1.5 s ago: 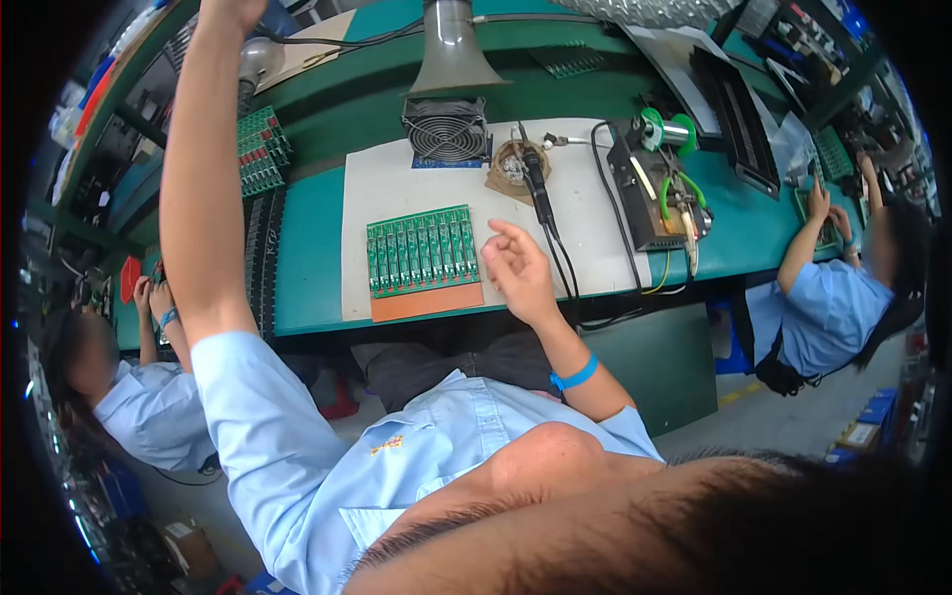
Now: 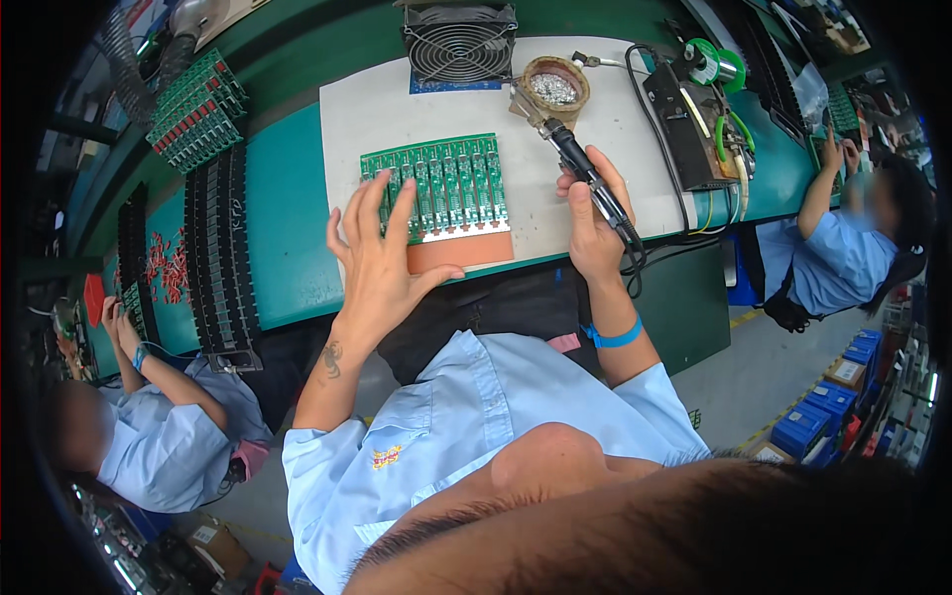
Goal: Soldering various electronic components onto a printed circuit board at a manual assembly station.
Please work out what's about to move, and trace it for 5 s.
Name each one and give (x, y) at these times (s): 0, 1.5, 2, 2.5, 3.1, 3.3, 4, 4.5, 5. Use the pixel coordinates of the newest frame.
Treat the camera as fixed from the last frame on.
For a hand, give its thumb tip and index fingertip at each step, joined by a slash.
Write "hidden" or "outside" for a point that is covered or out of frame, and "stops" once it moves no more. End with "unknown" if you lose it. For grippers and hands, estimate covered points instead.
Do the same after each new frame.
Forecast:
black soldering iron with solder feeder: (583, 170) (584, 231) (582, 231) (586, 232) (568, 226) (567, 227) (566, 231) (553, 222) (560, 224)
left hand: (451, 268)/(415, 187) (479, 188)/(490, 153) (479, 187)/(491, 152) (477, 184)/(489, 149) (468, 186)/(475, 153) (468, 187)/(475, 154) (464, 183)/(471, 149) (455, 186)/(464, 152) (456, 187)/(463, 153)
right hand: (570, 185)/(582, 154) (564, 253)/(567, 219) (564, 254)/(565, 218) (571, 259)/(575, 222) (551, 250)/(552, 214) (551, 250)/(552, 214) (550, 256)/(551, 220) (541, 247)/(538, 212) (547, 250)/(546, 213)

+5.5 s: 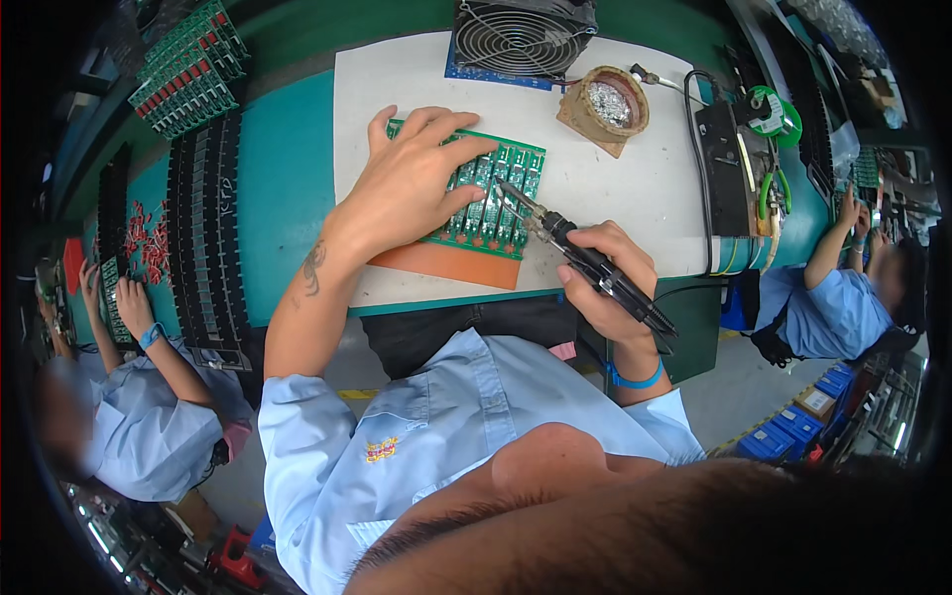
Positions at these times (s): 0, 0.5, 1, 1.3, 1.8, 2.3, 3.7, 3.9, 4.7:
black soldering iron with solder feeder: (588, 259) (580, 254) (586, 260) (585, 264) (569, 253) (567, 251) (567, 250) (569, 250) (587, 257)
right hand: (563, 275)/(569, 239) (558, 270)/(562, 233) (562, 277)/(569, 240) (561, 280)/(567, 244) (544, 268)/(549, 230) (542, 267)/(547, 229) (545, 264)/(547, 227) (545, 263)/(547, 226) (561, 275)/(572, 237)

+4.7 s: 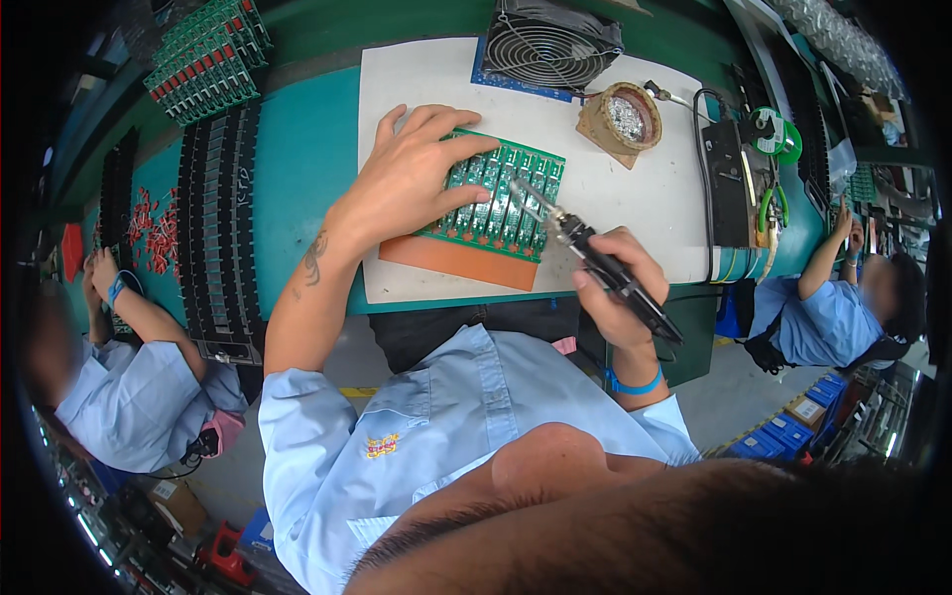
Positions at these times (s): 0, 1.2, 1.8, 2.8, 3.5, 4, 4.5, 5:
black soldering iron with solder feeder: (601, 262) (572, 250) (572, 252) (559, 243) (555, 239) (551, 236) (557, 236) (547, 240)
left hand: (470, 186)/(484, 147) (458, 183)/(475, 147) (454, 181)/(471, 143) (451, 184)/(466, 144) (437, 178)/(450, 138) stops
right hand: (575, 278)/(588, 243) (547, 264)/(552, 229) (547, 267)/(553, 230) (536, 256)/(535, 217) (530, 254)/(533, 215) (524, 250)/(524, 212) stops

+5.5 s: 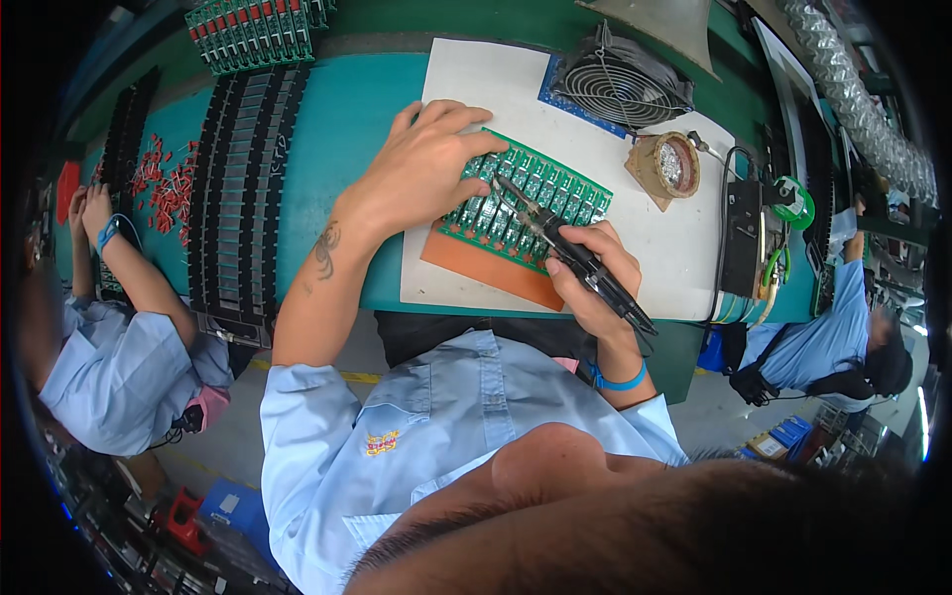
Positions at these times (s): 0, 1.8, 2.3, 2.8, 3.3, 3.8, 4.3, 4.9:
green circuit board panel on orange backing plate: (519, 210) (519, 210) (519, 210) (522, 207) (521, 209) (522, 190) (509, 188) (506, 187)
black soldering iron with solder feeder: (577, 257) hidden (582, 261) (691, 243) (678, 256) (652, 282) (628, 315) (626, 313)
left hand: (473, 185)/(495, 148) (453, 180)/(480, 141) (451, 179)/(478, 140) (451, 168)/(472, 128) (538, 320)/(557, 294) (524, 283)/(538, 245) (537, 225)/(573, 206) (535, 226)/(570, 206)

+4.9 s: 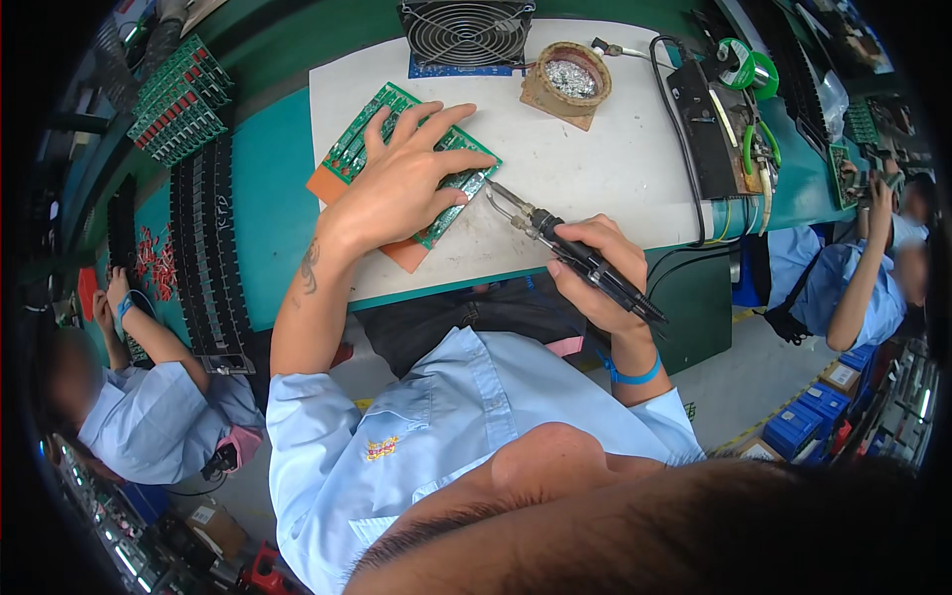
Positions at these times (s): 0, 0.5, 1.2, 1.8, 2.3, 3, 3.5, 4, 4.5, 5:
green circuit board panel on orange backing plate: (408, 170) (405, 168) (387, 158) (393, 157) stops
black soldering iron with solder feeder: (579, 256) (624, 164) (611, 170) (554, 247) (545, 245) (553, 241) (544, 232) (538, 234) (614, 153) (544, 230)
left hand: (453, 196)/(481, 164) (451, 201)/(479, 148) (371, 235)/(339, 174) (343, 114)/(329, 91) (344, 119)/(332, 99) (346, 120)/(335, 100) (349, 120)/(338, 100) (351, 121)/(341, 98) (354, 123)/(344, 95) unknown
right hand: (553, 268)/(557, 231) (575, 197)/(595, 154) (577, 193)/(603, 147) (534, 270)/(527, 228) (530, 269)/(523, 231) (530, 265)/(526, 225) (522, 257)/(517, 216) (519, 256)/(514, 215) (577, 185)/(603, 147) (524, 253)/(519, 212)

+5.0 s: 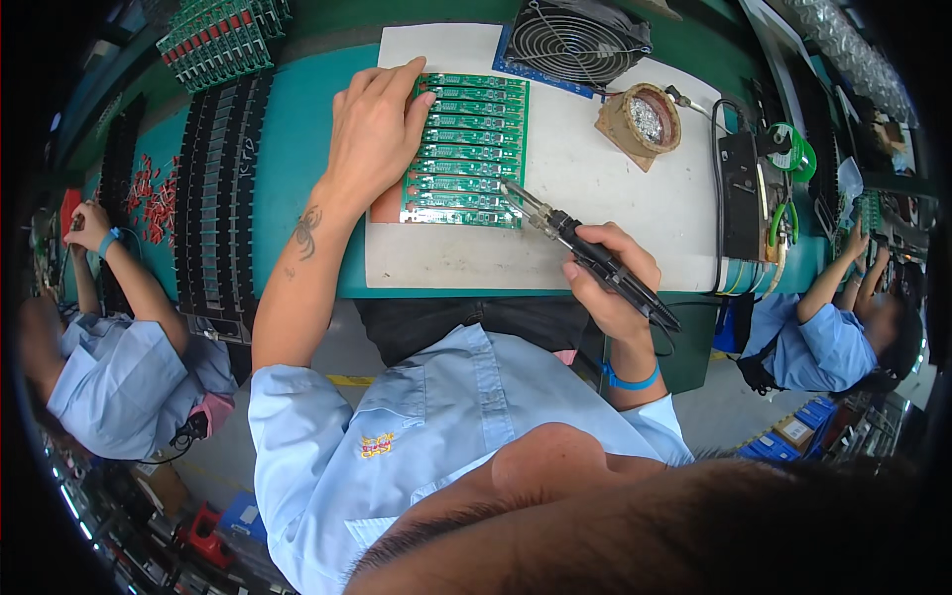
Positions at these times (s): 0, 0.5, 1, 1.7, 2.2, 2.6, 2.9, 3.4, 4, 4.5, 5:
black soldering iron with solder feeder: (593, 256) hidden hidden (610, 249) (598, 246) (597, 246) (609, 242) (647, 222) (601, 240) (605, 234) (608, 228)

